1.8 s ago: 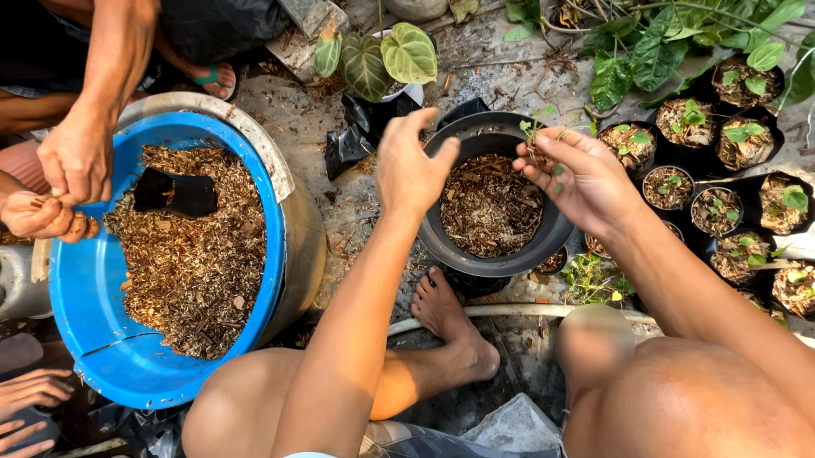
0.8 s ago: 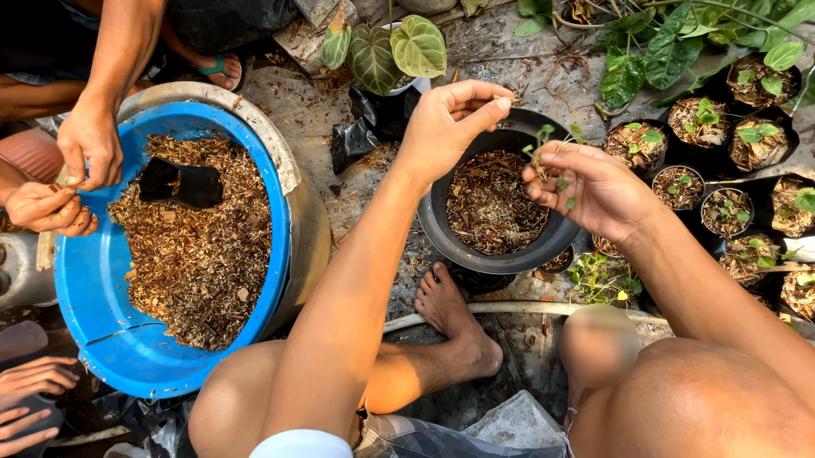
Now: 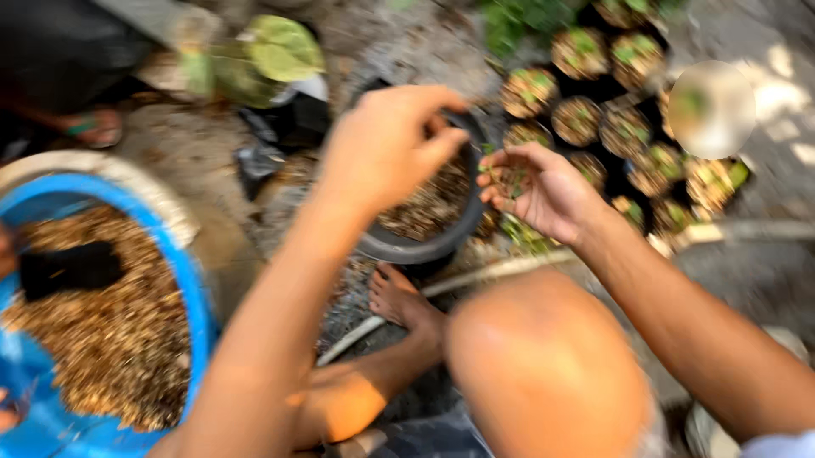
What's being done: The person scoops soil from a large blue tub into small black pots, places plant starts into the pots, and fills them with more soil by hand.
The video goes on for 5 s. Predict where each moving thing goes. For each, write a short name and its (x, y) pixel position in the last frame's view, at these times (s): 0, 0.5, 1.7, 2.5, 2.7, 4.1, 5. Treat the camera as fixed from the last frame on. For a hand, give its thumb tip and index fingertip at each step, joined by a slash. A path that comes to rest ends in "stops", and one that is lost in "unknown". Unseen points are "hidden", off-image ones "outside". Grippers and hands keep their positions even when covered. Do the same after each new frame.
small black plastic pot: hidden hidden hidden hidden (656, 302) (414, 171) (417, 149)
left hand: (458, 133)/(454, 101) (431, 194)/(430, 176) (198, 263)/(183, 254) (355, 224)/(353, 217) (361, 215)/(358, 205) (428, 238)/(374, 140) (400, 213)/(408, 149)
right hand: (515, 142)/(491, 159) (603, 204)/(574, 211) (319, 39)/(294, 60) (702, 257)/(691, 255) (724, 322)/(715, 326) (418, 195)/(446, 192) (446, 85)/(445, 106)

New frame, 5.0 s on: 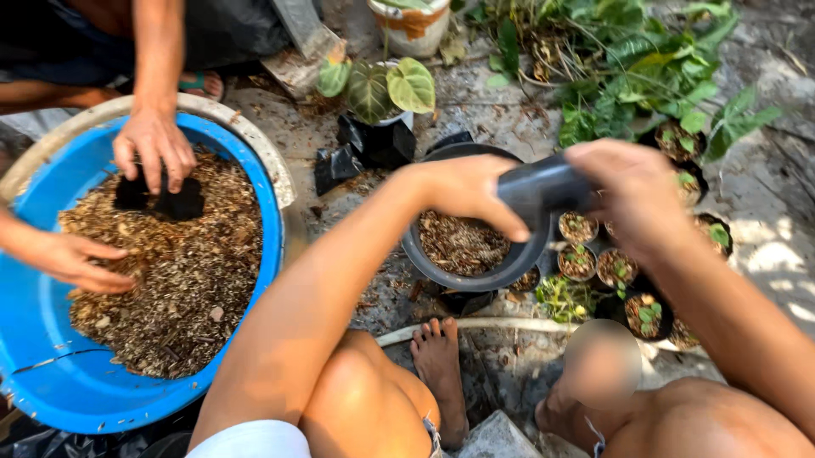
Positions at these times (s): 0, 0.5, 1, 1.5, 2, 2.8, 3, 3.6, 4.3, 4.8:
small black plastic pot: (528, 192) (431, 168) (217, 249) (153, 292) (160, 291) (177, 287) (177, 284) (182, 287) (176, 289) (168, 288)
small black plastic pot: (573, 179) (640, 330) hidden hidden hidden hidden hidden hidden hidden hidden
left hand: (506, 237)/(519, 190) (447, 209)/(441, 131) (271, 250)/(224, 218) (205, 289)/(157, 272) (207, 294)/(149, 275) (220, 297)/(165, 272) (221, 294)/(164, 272) (223, 298)/(167, 270) (217, 296)/(160, 274) (212, 289)/(154, 276)
right hand: (594, 146)/(584, 162) (638, 308)/(646, 312) (565, 271)/(574, 257) (232, 272)/(209, 254) (226, 258)/(195, 238) (221, 257)/(205, 258) (205, 260)/(179, 252) (178, 286)/(171, 280) (196, 286)/(189, 281) (239, 271)/(239, 257)

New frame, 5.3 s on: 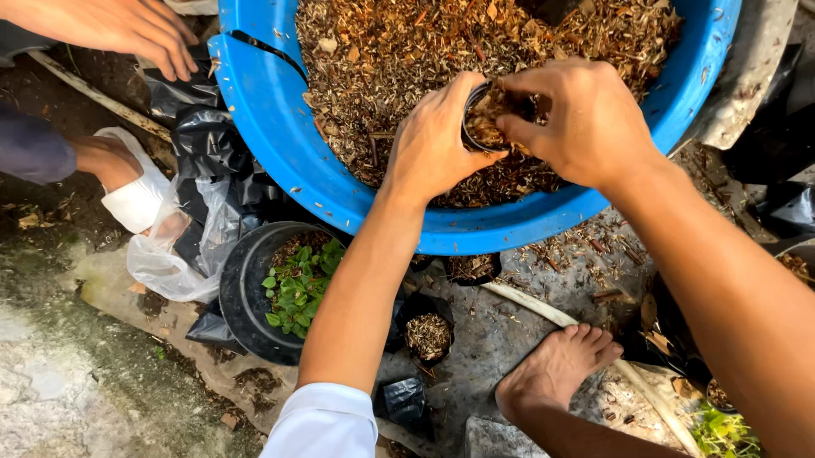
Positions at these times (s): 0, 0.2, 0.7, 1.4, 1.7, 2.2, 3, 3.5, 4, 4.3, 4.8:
small green seedling: hidden hidden hidden hidden hidden hidden hidden (802, 454) outside outside outside
small black plastic pot: (494, 117) (499, 120) (470, 125) outside outside outside (813, 312) (812, 308) outside outside outside
left hand: (504, 157)/(482, 81) (502, 161)/(487, 84) (488, 155)/(463, 98) outside (787, 331)/outside (787, 334)/outside (778, 331)/outside (778, 331)/outside (811, 348)/outside outside outside
right hand: (514, 125)/(519, 87) (509, 141)/(506, 123) outside outside/(771, 454) (760, 441)/(766, 440) (759, 426)/(758, 428) (743, 410)/(751, 415) outside/(793, 451) outside outside outside

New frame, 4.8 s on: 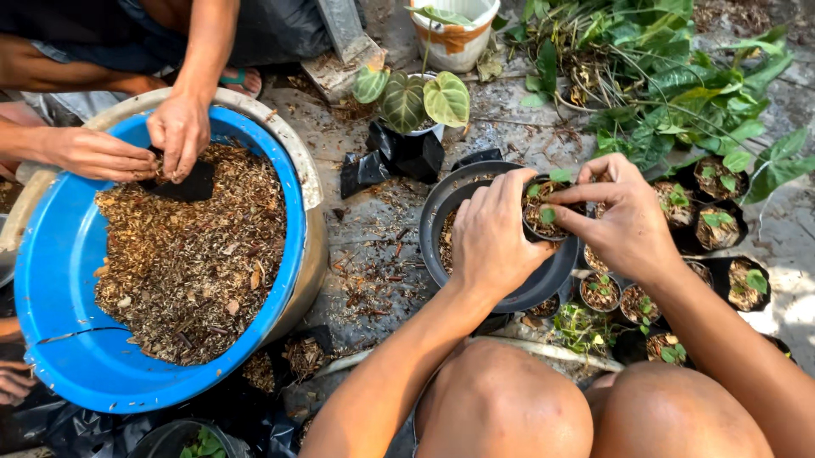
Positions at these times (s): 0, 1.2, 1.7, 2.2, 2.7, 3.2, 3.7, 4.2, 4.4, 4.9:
small green seedling: (548, 195) (469, 237) (471, 240) (469, 224) (472, 236) (471, 244) (467, 230) (465, 229) (466, 231) (469, 237)
small black plastic pot: (548, 210) (470, 240) (472, 239) (468, 238) (468, 242) (471, 244) (468, 241) (468, 243) stops
left hand: (556, 239)/(532, 176) (454, 233)/(466, 223) (463, 239)/(460, 235) (460, 233)/(453, 236) (451, 239)/(454, 238) (449, 241)/(453, 240) (446, 239)/(451, 236) (448, 241)/(450, 239) stops
right hand: (555, 219)/(552, 199) (477, 242)/(475, 233) (476, 242)/(474, 234) (496, 269)/(493, 255) (492, 282)/(496, 273) (487, 261)/(485, 250) (476, 265)/(471, 249) (483, 266)/(473, 258) (497, 256)/(492, 249) (476, 248)/(474, 227)

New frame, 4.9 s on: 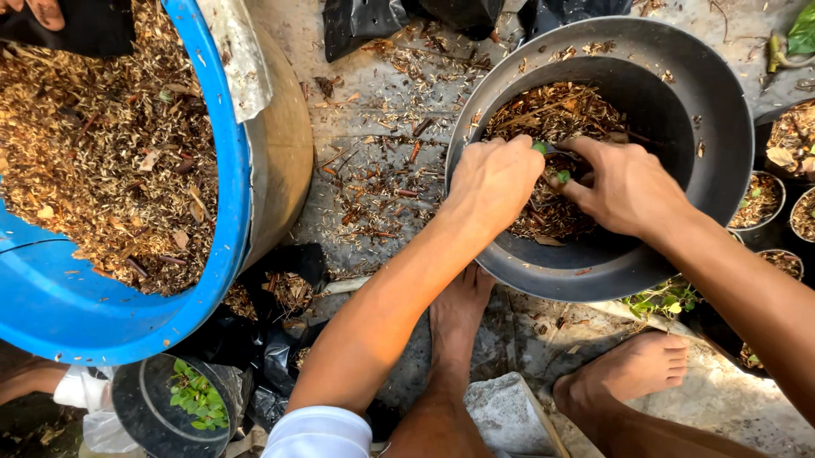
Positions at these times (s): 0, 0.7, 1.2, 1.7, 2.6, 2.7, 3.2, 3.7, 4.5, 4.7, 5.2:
small green seedling: (550, 163) (586, 137) outside hidden hidden hidden hidden hidden hidden hidden hidden
small black plastic pot: (555, 178) (580, 167) (777, 358) hidden hidden hidden hidden hidden hidden hidden hidden
left hand: (521, 168)/(522, 171) (588, 218)/(561, 107) outside unknown
right hand: (558, 185)/(562, 144) (601, 170)/(589, 168) (810, 322)/(759, 290) unknown

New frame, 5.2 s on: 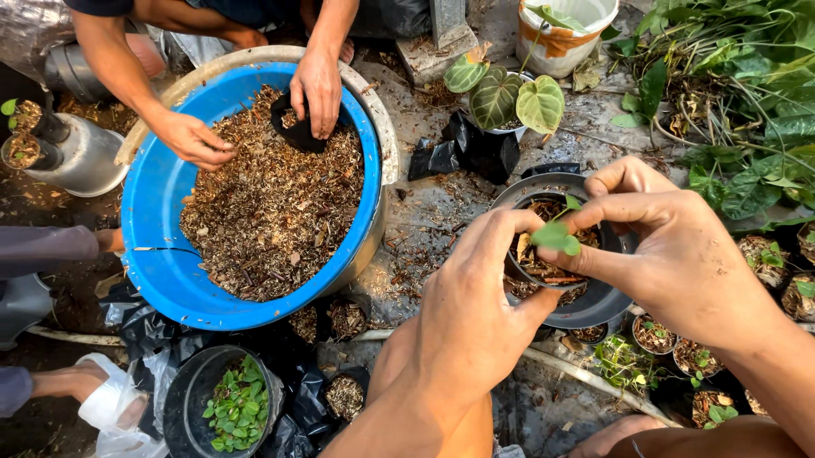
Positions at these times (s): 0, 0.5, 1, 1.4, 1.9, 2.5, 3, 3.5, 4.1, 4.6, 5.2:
small green seedling: (555, 233) (528, 236) (466, 212) (460, 206) (478, 210) (523, 221) (537, 225) (538, 231) (553, 232) (536, 217) (542, 208)
small black plastic pot: (554, 244) (542, 244) (482, 217) (477, 209) (491, 214) (537, 235) (552, 249) (551, 253) (566, 251) (553, 227) (543, 232)
left hand: (560, 292)/(534, 224) (558, 289)/(525, 228) (502, 256)/(468, 206) (493, 246)/(463, 198) (499, 254)/(474, 202) (547, 276)/(521, 208) (570, 293)/(538, 215) (561, 295)/(536, 213) (566, 293)/(546, 216) (554, 272)/(527, 200) (535, 242)/(522, 210)
right hand: (560, 264)/(557, 237) (611, 207)/(601, 193) (527, 253)/(520, 236) (513, 262)/(507, 246) (518, 269)/(513, 250) (629, 231)/(627, 211) (614, 275)/(572, 225) (591, 273)/(569, 238) (580, 260)/(570, 211) (552, 236)/(539, 214) (561, 240)/(540, 223)

